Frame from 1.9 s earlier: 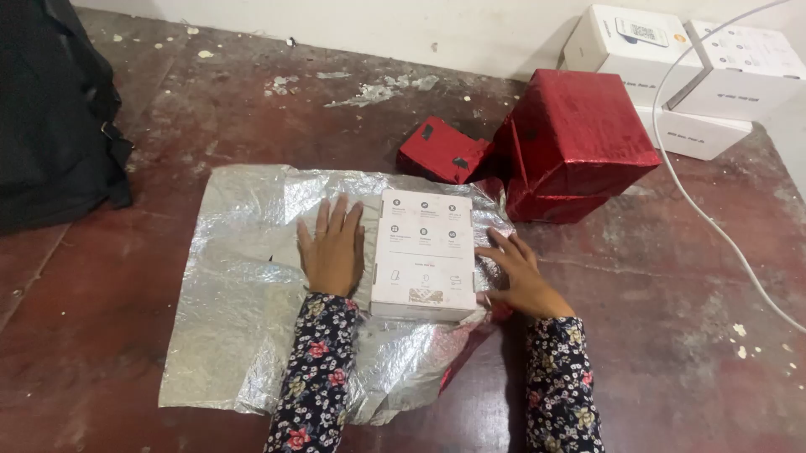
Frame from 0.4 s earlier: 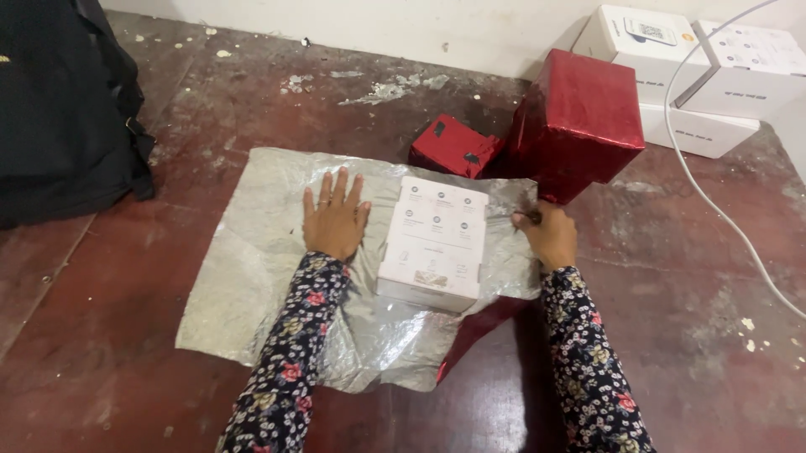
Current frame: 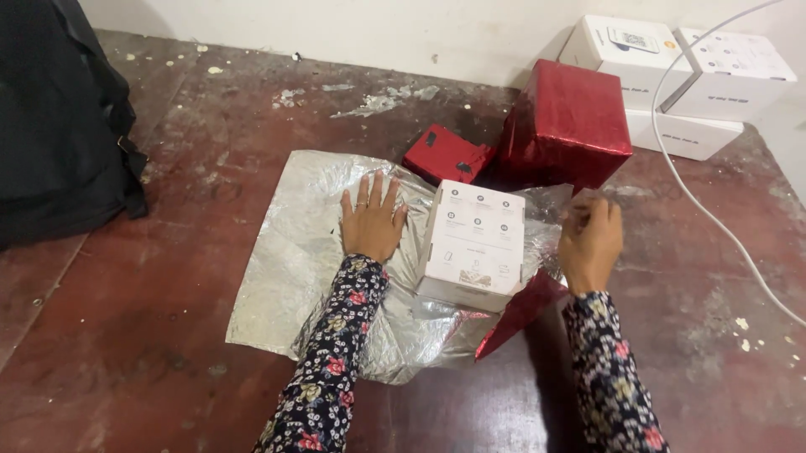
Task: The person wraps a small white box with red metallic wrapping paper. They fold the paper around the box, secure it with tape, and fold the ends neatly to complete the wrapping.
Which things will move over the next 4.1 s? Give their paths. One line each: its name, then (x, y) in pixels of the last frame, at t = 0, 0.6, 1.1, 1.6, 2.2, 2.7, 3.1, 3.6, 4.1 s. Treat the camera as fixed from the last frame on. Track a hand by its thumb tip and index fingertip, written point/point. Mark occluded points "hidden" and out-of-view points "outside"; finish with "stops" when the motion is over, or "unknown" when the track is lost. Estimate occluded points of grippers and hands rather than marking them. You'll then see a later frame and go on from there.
small white printed box: (474, 245) (457, 251) (442, 258) stops
left hand: (404, 207)/(394, 178) (400, 204)/(391, 176) (390, 197)/(390, 175) (392, 224)/(389, 197) (393, 232)/(384, 202) (398, 216)/(401, 187) (355, 192)/(347, 163) (391, 226)/(382, 201) (392, 227)/(381, 202)
right hand: (573, 217)/(579, 209) (501, 257)/(497, 234) (505, 281)/(493, 255) (552, 315)/(532, 316) (492, 244)/(487, 209) (491, 254)/(494, 219) (488, 254)/(493, 219) (491, 254)/(495, 219) (598, 248)/(596, 240)

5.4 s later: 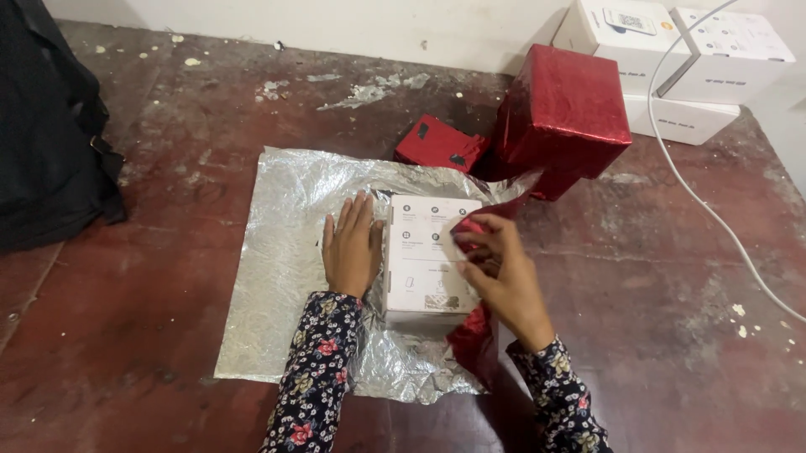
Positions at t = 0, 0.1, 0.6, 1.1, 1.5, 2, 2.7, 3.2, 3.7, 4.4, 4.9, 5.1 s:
red and silver wrapping paper: (374, 277) (373, 275) (356, 273) (352, 276) (351, 279) (357, 278) (355, 272) (357, 274) (359, 276) (358, 279) (349, 278) (344, 279)
piece of black tape: (456, 237) (450, 239) (437, 243) (442, 246) (448, 247) (451, 246) (451, 243) (451, 244) (452, 246) (450, 245) (440, 245) (438, 246)
left hand: (379, 221)/(368, 195) (373, 209)/(367, 186) (446, 246)/(448, 222) (444, 249)/(436, 217) (441, 248)/(439, 220) (441, 247)/(443, 223) (441, 245)/(441, 216) (440, 245)/(441, 215) (441, 246)/(442, 217) (442, 246)/(439, 215) (428, 233)/(436, 216) (427, 246)/(432, 239)
right hand: (461, 263)/(478, 219) (458, 260)/(474, 220) (494, 238)/(499, 201) (521, 149)/(502, 148) (505, 101)/(502, 92) (499, 155)/(488, 129) (485, 151)/(474, 145) (507, 167)/(501, 148) (460, 173)/(475, 179) (471, 236)/(468, 228) (459, 251)/(454, 240) (459, 251)/(452, 240)

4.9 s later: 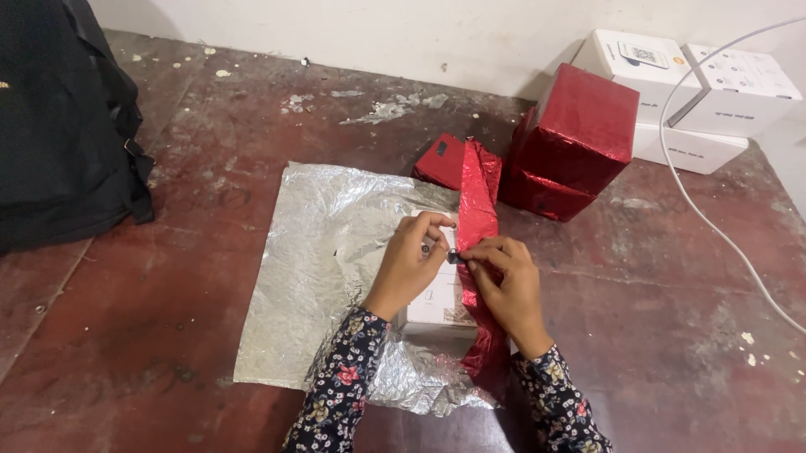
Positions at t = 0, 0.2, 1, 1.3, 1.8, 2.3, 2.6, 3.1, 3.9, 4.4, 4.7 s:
left hand: (443, 244)/(451, 228) (441, 257)/(446, 250) (448, 253)/(441, 248) (442, 251)/(442, 242) (445, 255)/(439, 253) (442, 255)/(434, 253) (443, 263)/(433, 263) (445, 261)/(432, 262) (452, 262)/(448, 251) stops

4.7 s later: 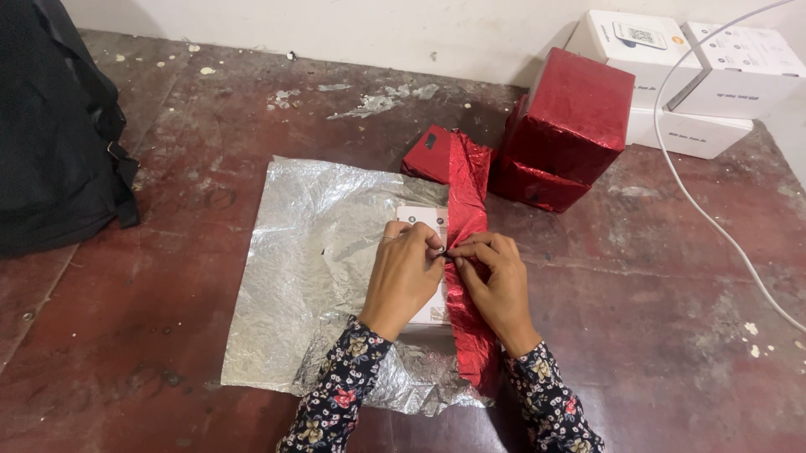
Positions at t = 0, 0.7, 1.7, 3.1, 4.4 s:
left hand: (438, 258)/(433, 248) (446, 262)/(439, 245) (423, 239)/(408, 246) (407, 251)/(405, 241) (294, 253)/(228, 231)
right hand: (459, 260)/(454, 250) (463, 264)/(455, 251) (458, 263)/(452, 251) (445, 284)/(432, 256) (448, 282)/(438, 257)

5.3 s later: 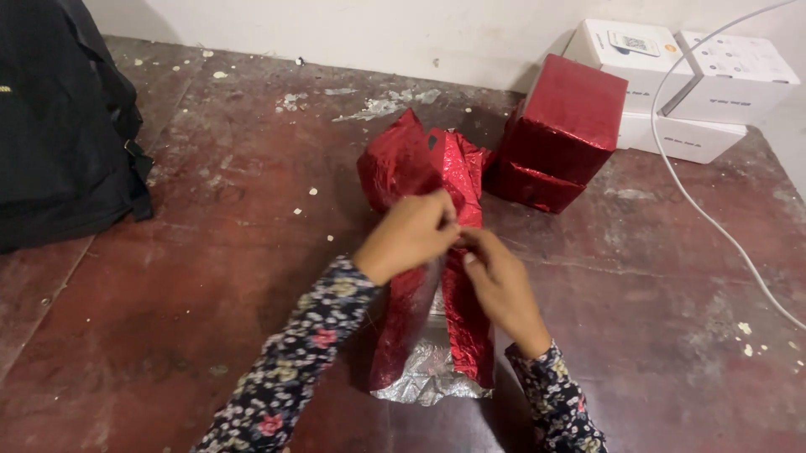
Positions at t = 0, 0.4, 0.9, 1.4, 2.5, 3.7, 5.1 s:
red and silver wrapping paper: (426, 279) (430, 266) (436, 267) (434, 265) (454, 245) stops
left hand: (457, 223)/(449, 215) (462, 246)/(469, 233) (398, 174)/(403, 145) (371, 107)/(360, 97) (404, 302)/(356, 290) (484, 256)/(474, 225) (476, 216)/(478, 203)
right hand: (469, 256)/(462, 230) (498, 235)/(499, 215) (471, 251)/(487, 218) (470, 254)/(487, 218) (467, 212)/(447, 196) (531, 179)/(529, 170) (586, 215)/(577, 218)

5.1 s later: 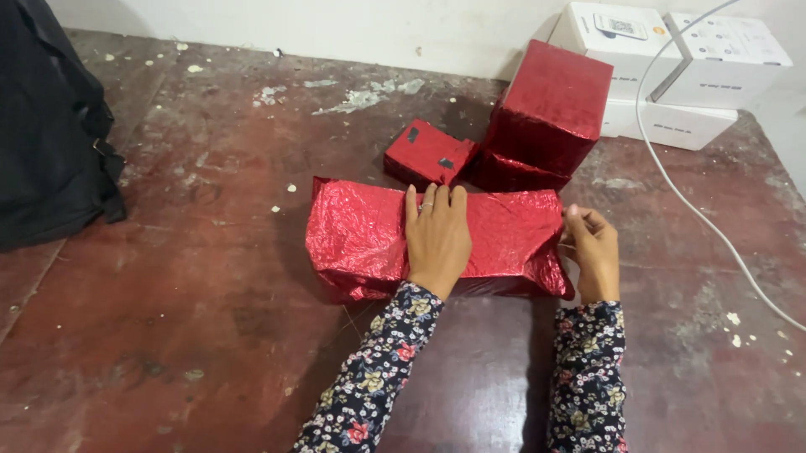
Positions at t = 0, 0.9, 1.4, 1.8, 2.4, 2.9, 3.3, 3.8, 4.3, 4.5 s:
left hand: (455, 212)/(457, 198) (456, 213)/(458, 200) (424, 212)/(430, 189) (340, 280)/(296, 248) (292, 263)/(294, 245) (289, 186)/(275, 175) (452, 227)/(450, 207) (447, 234)/(440, 196) (446, 231)/(439, 200) (445, 234)/(439, 204)
right hand: (569, 208)/(561, 211) (570, 241)/(594, 206) (455, 233)/(457, 198) (454, 232)/(455, 200) (454, 232)/(453, 199) (452, 232)/(451, 199) (451, 232)/(451, 195) (448, 149)/(445, 134) (417, 131)/(421, 123) (416, 130)/(420, 123)

